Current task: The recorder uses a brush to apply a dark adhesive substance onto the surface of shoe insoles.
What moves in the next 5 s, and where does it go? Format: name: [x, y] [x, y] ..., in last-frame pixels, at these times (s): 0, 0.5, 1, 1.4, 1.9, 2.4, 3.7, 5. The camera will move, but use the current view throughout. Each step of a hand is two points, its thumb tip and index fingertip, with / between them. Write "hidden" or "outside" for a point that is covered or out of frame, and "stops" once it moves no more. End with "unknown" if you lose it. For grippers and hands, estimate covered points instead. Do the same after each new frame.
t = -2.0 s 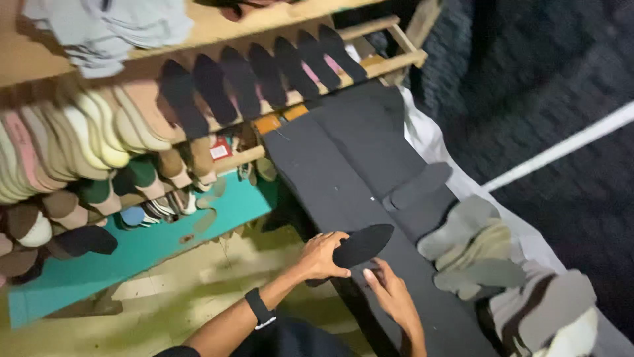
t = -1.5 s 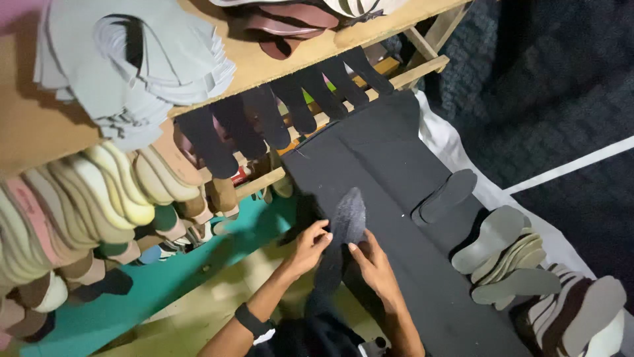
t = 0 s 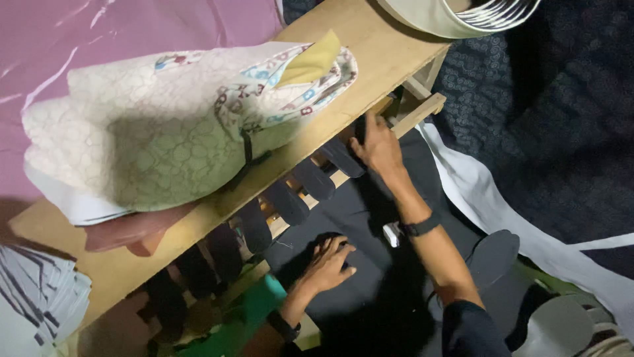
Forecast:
dark grey pointed insole: [490, 260] [490, 260] [490, 260] [490, 260] [490, 260] [485, 270] [465, 328] outside
left hand: [353, 271]/[352, 248] [343, 283]/[344, 252] [336, 296]/[338, 272] [335, 341]/[332, 335] outside [481, 322]/[478, 305] [461, 352]/[476, 341] outside
right hand: [354, 138]/[370, 107] [366, 156]/[385, 126] [407, 296]/[422, 279] outside outside [525, 353]/[523, 343] outside outside

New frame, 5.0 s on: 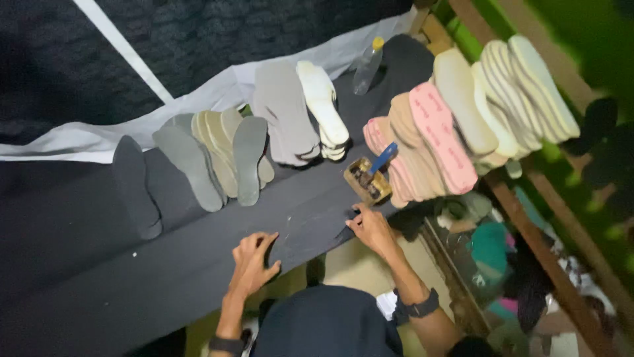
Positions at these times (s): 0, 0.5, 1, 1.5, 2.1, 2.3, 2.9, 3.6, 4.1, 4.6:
dark grey pointed insole: [312, 229] [303, 244] [302, 249] [302, 244] [306, 244] [303, 240] [300, 237] [300, 241] [297, 237] [293, 240]
blue-handled glue brush: [379, 163] [390, 159] [397, 167] [399, 173] [357, 229] [326, 241] [293, 246] [318, 240] [281, 252] [302, 243]
left hand: [279, 264]/[274, 235] [289, 266]/[279, 243] [282, 270]/[270, 248] [280, 274]/[269, 252] [269, 278]/[259, 257] [265, 278]/[254, 258] [261, 268]/[251, 254] [264, 271]/[256, 263] stops
right hand: [350, 221]/[355, 206] [384, 166]/[394, 157] [394, 169]/[395, 163] [394, 173]/[400, 169] [357, 224]/[358, 223] [328, 236]/[329, 235] [286, 244]/[293, 240] [313, 238]/[319, 234] [275, 249]/[281, 244] [295, 242]/[302, 239]

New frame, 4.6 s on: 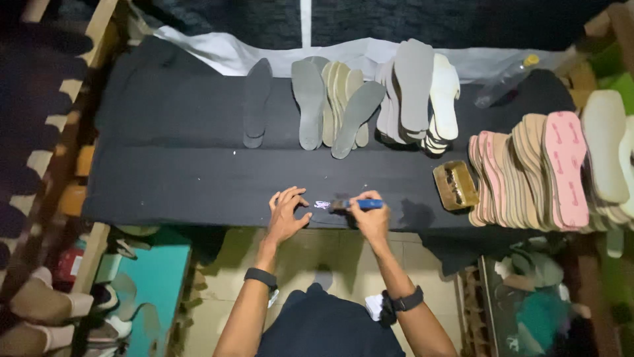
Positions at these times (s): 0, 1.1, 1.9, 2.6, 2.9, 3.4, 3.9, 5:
blue-handled glue brush: [358, 204] [350, 206] [348, 204] [372, 208] [411, 205] [392, 203] [392, 203] [419, 212]
right hand: [352, 200]/[359, 201] [347, 203]/[356, 203] [345, 201]/[354, 201] [371, 205]/[380, 205] [403, 201]/[413, 205] [388, 199]/[397, 201] [391, 199]/[399, 201] [412, 206]/[422, 208]

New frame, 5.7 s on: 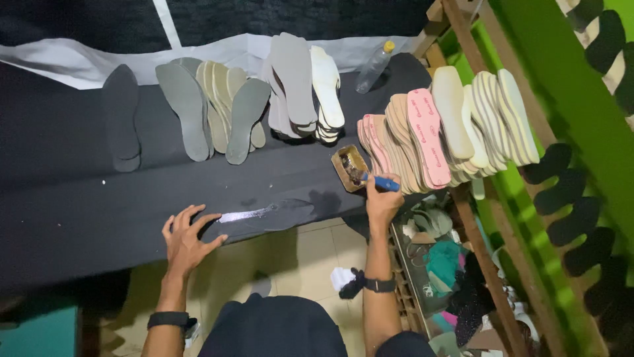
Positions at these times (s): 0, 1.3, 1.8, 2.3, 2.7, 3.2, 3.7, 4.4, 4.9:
blue-handled glue brush: [376, 180] [272, 215] [284, 212] [269, 221] [324, 209] [314, 207] [292, 212] [266, 219] [301, 214]
right hand: [370, 175]/[380, 179] [266, 213]/[273, 211] [279, 211]/[286, 210] [267, 216]/[274, 214] [315, 205]/[322, 204] [308, 204]/[314, 203] [290, 208]/[298, 206] [261, 216]/[269, 214] [295, 210]/[304, 208]

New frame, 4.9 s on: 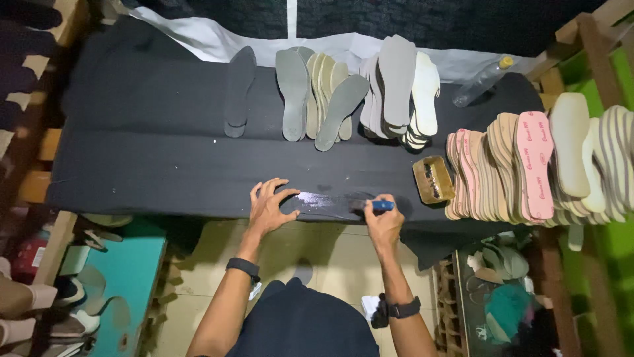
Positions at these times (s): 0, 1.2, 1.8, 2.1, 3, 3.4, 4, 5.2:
blue-handled glue brush: [372, 205] [353, 208] [334, 207] [377, 213] [390, 213] [379, 213] [387, 214] [446, 170]
right hand: [367, 200]/[376, 200] [348, 205]/[356, 204] [331, 205]/[339, 203] [371, 209]/[378, 209] [383, 208]/[391, 208] [373, 210]/[380, 210] [381, 210]/[389, 209] [443, 166]/[452, 167]

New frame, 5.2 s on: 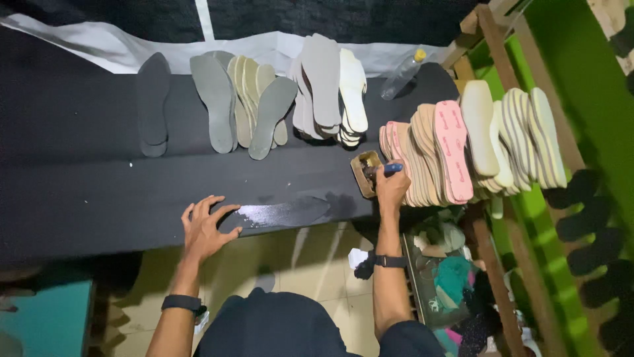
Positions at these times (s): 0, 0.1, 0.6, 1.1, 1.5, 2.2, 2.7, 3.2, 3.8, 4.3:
dark grey pointed insole: [277, 214] [279, 213] [279, 219] [275, 225] [268, 220] [267, 223] [265, 222] [273, 220] [294, 215] [300, 218]
blue-handled glue brush: [384, 170] [385, 169] [337, 199] [261, 227] [268, 234] [266, 235] [275, 230] [334, 218] [327, 191] [265, 205]
left hand: [240, 233]/[236, 210] [241, 232]/[238, 209] [236, 221]/[242, 210] [234, 226]/[235, 215] [229, 227]/[230, 215] [228, 228]/[230, 216] [227, 228]/[229, 215] [228, 228]/[229, 215] [256, 224]/[226, 203] [281, 228]/[224, 213]
right hand: [381, 166]/[390, 166] [381, 166]/[389, 165] [331, 194]/[339, 194] [256, 224]/[264, 222] [264, 229]/[272, 228] [261, 230]/[271, 229] [271, 226]/[281, 225] [328, 214]/[337, 214] [323, 188]/[328, 184] [263, 208]/[263, 198]

